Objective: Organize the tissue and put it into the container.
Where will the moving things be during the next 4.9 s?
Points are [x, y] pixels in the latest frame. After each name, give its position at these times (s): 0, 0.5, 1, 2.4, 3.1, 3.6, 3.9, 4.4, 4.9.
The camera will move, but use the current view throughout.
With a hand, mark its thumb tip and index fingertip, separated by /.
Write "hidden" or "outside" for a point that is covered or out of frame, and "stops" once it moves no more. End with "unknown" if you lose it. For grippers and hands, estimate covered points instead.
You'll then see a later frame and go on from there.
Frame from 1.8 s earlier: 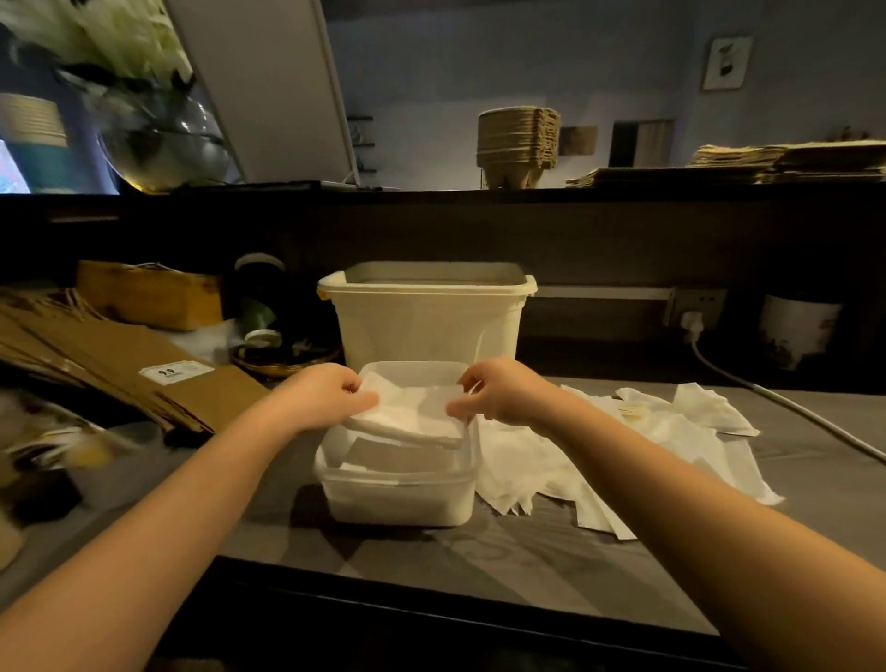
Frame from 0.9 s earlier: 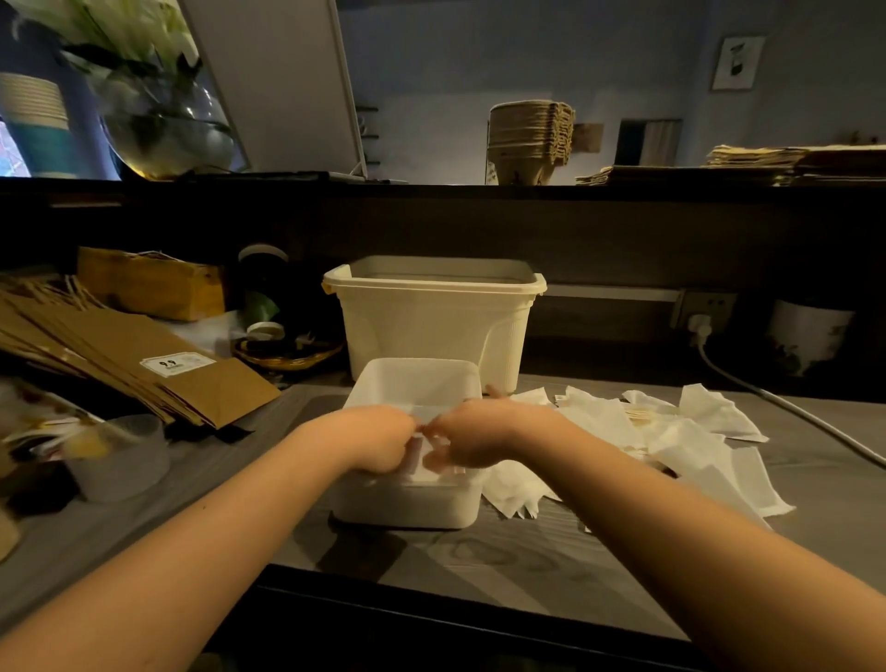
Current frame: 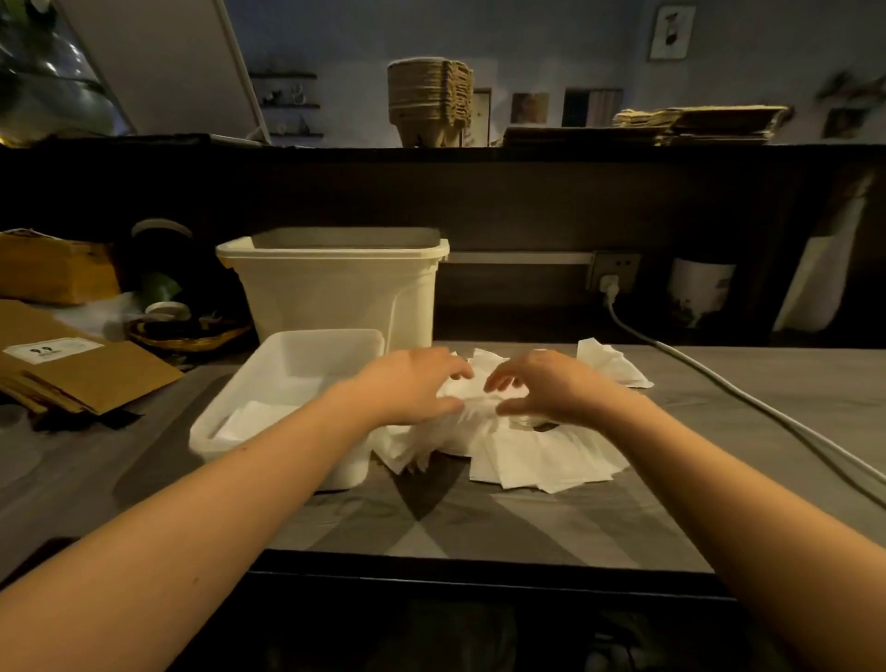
stack of white tissues: [413, 438] [449, 413] [458, 361] [492, 355] [531, 421] [536, 424] [530, 427] [536, 422] [529, 418]
left hand: [468, 397]/[477, 366] [416, 438]/[445, 393] [455, 359]/[448, 307] [475, 334]/[452, 314] [528, 397]/[528, 359] [535, 414]/[538, 389] [528, 408]/[528, 380] [513, 422]/[506, 407] [524, 418]/[513, 376]
right hand: [490, 406]/[479, 385] [484, 392]/[480, 393] [495, 359]/[497, 357] [502, 368]/[501, 368] [548, 425]/[550, 413] [548, 419]/[548, 383] [558, 408]/[561, 399] [563, 414]/[562, 412] [566, 415]/[565, 411]

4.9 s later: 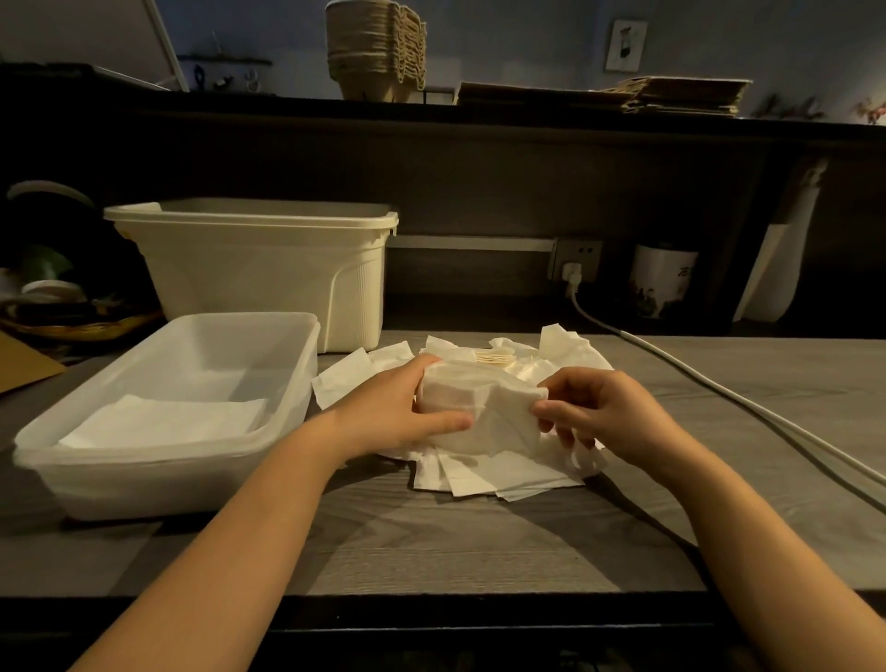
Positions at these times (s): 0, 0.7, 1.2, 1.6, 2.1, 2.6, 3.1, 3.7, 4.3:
stack of white tissues: [483, 409] [489, 418] [491, 419] [486, 404] [485, 395] [487, 392] [487, 396] [490, 405] [486, 388]
left hand: [478, 411]/[467, 362] [478, 407]/[482, 393] [491, 426]/[506, 365] [481, 395]/[482, 371] [478, 383]/[476, 360] [482, 380]/[478, 358] [488, 383]/[483, 360] [490, 388]/[488, 363] [467, 356]/[477, 328]
right hand: [527, 406]/[526, 402] [501, 429]/[495, 392] [501, 425]/[500, 404] [513, 396]/[510, 349] [501, 421]/[503, 385] [512, 414]/[509, 376] [507, 399]/[513, 390] [527, 369]/[520, 349] [530, 374]/[517, 372]

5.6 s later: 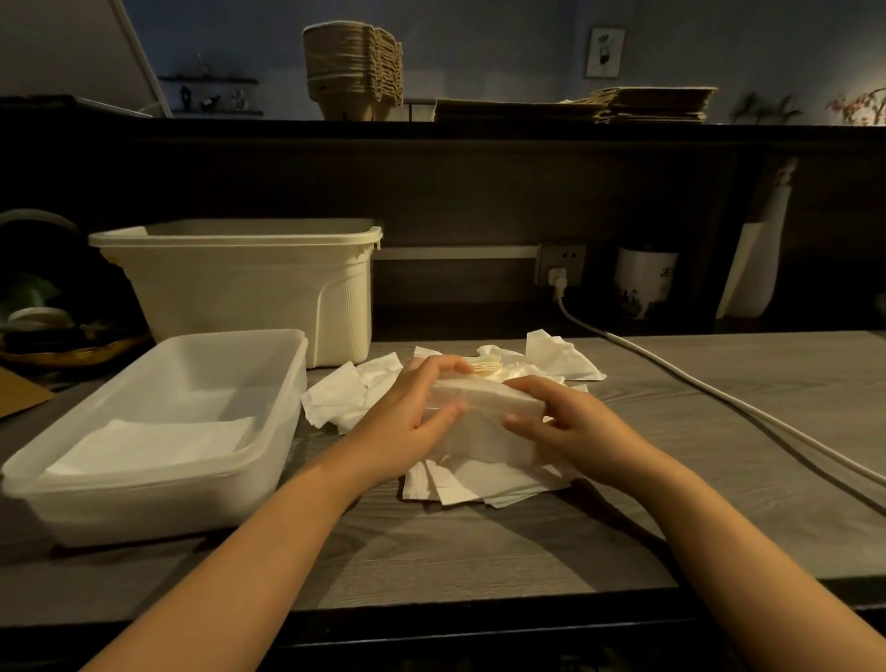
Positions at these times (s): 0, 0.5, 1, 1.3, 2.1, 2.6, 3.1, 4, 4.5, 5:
stack of white tissues: [480, 420] [478, 425] [477, 417] [478, 389] [486, 387] [478, 422] [482, 430] [473, 395] [234, 390] [237, 439]
left hand: [467, 397]/[479, 367] [449, 379]/[462, 376] [462, 409]/[459, 356] [441, 374]/[445, 361] [448, 374]/[455, 371] [475, 417]/[458, 369] [473, 408]/[479, 379] [462, 374]/[452, 358] [180, 374]/[176, 349] [162, 438]/[178, 399]
right hand: [498, 412]/[488, 389] [505, 403]/[484, 370] [512, 426]/[510, 411] [528, 388]/[521, 390] [531, 384]/[533, 370] [512, 421]/[512, 396] [506, 421]/[500, 406] [507, 379]/[521, 384] [222, 361]/[247, 376] [217, 435]/[249, 414]

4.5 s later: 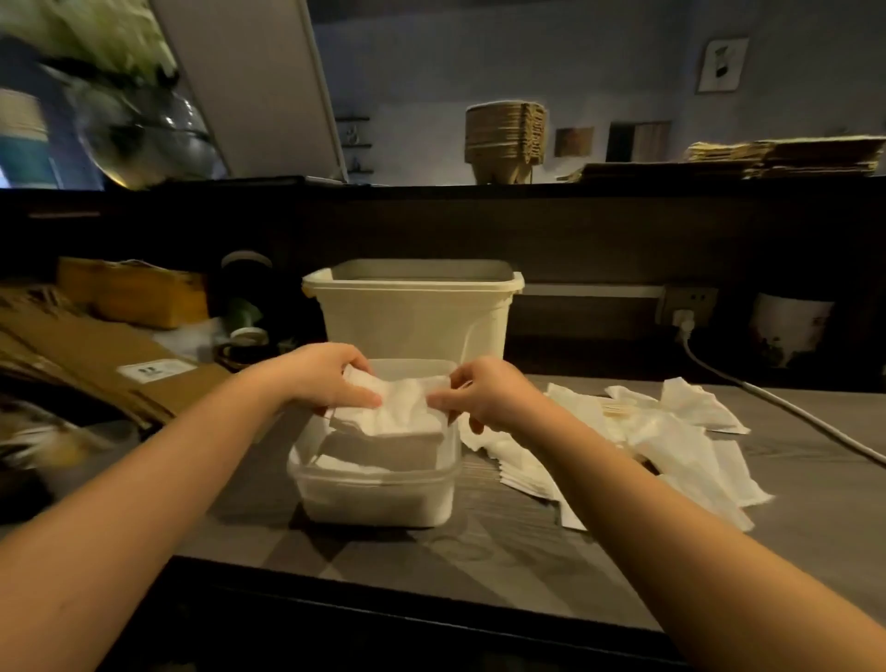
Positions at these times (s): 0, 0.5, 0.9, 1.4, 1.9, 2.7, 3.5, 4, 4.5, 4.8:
stack of white tissues: [396, 409] [393, 450] [402, 456] [334, 449] stops
stack of white tissues: hidden hidden hidden hidden [585, 426] [566, 406] [561, 420] [539, 352] [595, 398] [620, 424]
left hand: [385, 399]/[376, 376] [370, 448]/[373, 416] [384, 444]/[409, 437] [537, 410]/[545, 381] [593, 449]/[577, 394] [560, 407]/[560, 399] [541, 405]/[552, 393] [527, 352]/[536, 375] [597, 376]/[615, 386] [606, 384]/[639, 402]
right hand: [420, 392]/[434, 404] [407, 450]/[424, 434] [402, 458]/[398, 438] [561, 380]/[558, 377] [613, 427]/[604, 422] [617, 437]/[608, 436] [599, 452]/[582, 434] [578, 475]/[556, 462] [642, 402]/[625, 396] [639, 404]/[648, 396]

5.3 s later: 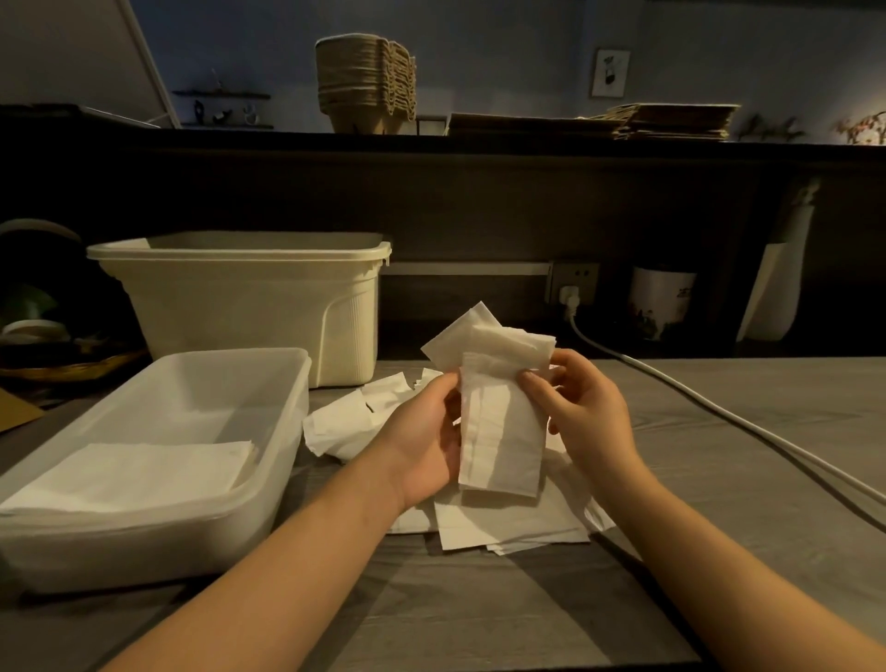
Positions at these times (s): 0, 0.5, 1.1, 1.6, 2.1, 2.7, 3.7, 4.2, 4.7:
stack of white tissues: [500, 405] [524, 387] [516, 410] [486, 378] [527, 449] [526, 460] [521, 462] [504, 468] [500, 473]
left hand: [471, 369]/[498, 371] [464, 376]/[482, 383] [505, 365]/[520, 371] [476, 356]/[465, 338] [504, 436]/[513, 413] [489, 442]/[508, 426] [509, 462]/[507, 389] [498, 379]/[503, 387] [521, 397]/[521, 410]
right hand: [521, 365]/[529, 353] [551, 352]/[544, 344] [527, 361]/[524, 358] [503, 389]/[492, 377] [551, 443]/[552, 402] [551, 470]/[553, 446] [530, 488]/[524, 422] [501, 462]/[489, 392] [498, 455]/[499, 399]

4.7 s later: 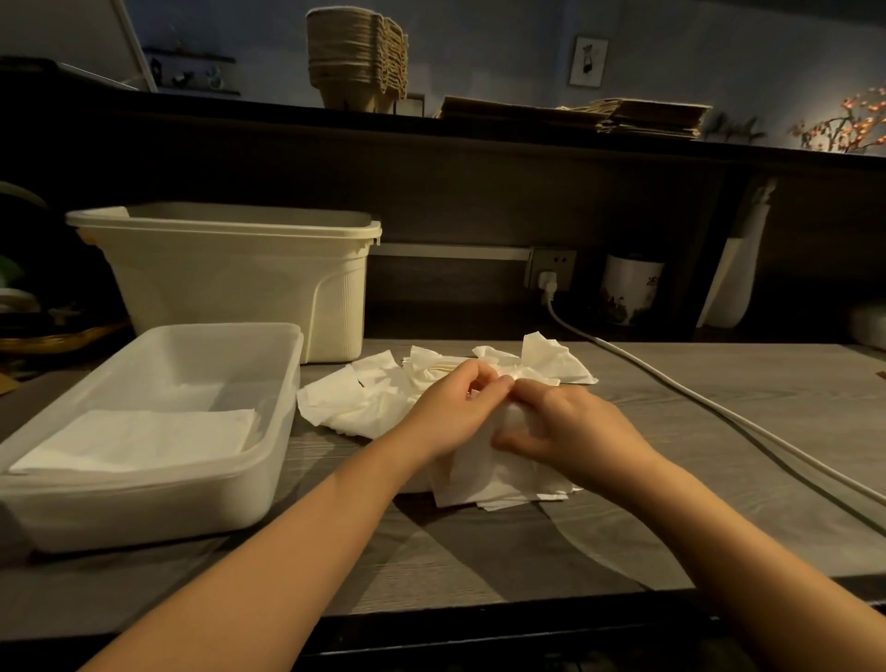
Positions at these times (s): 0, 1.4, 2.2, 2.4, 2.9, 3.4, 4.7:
stack of white tissues: [487, 441] [518, 435] [514, 429] [520, 434] [520, 399] [501, 380] [526, 392]
left hand: [507, 371]/[507, 383] [497, 422]/[489, 382] [495, 412]/[502, 378] [503, 435]/[504, 377] [525, 393]/[522, 352] [488, 339]/[498, 335] [527, 401]/[506, 350]
right hand: [486, 424]/[487, 373] [534, 436]/[571, 445] [543, 432]/[556, 418] [539, 457]/[539, 421] [533, 374]/[539, 362] [499, 387]/[487, 372] [518, 383]/[500, 362]

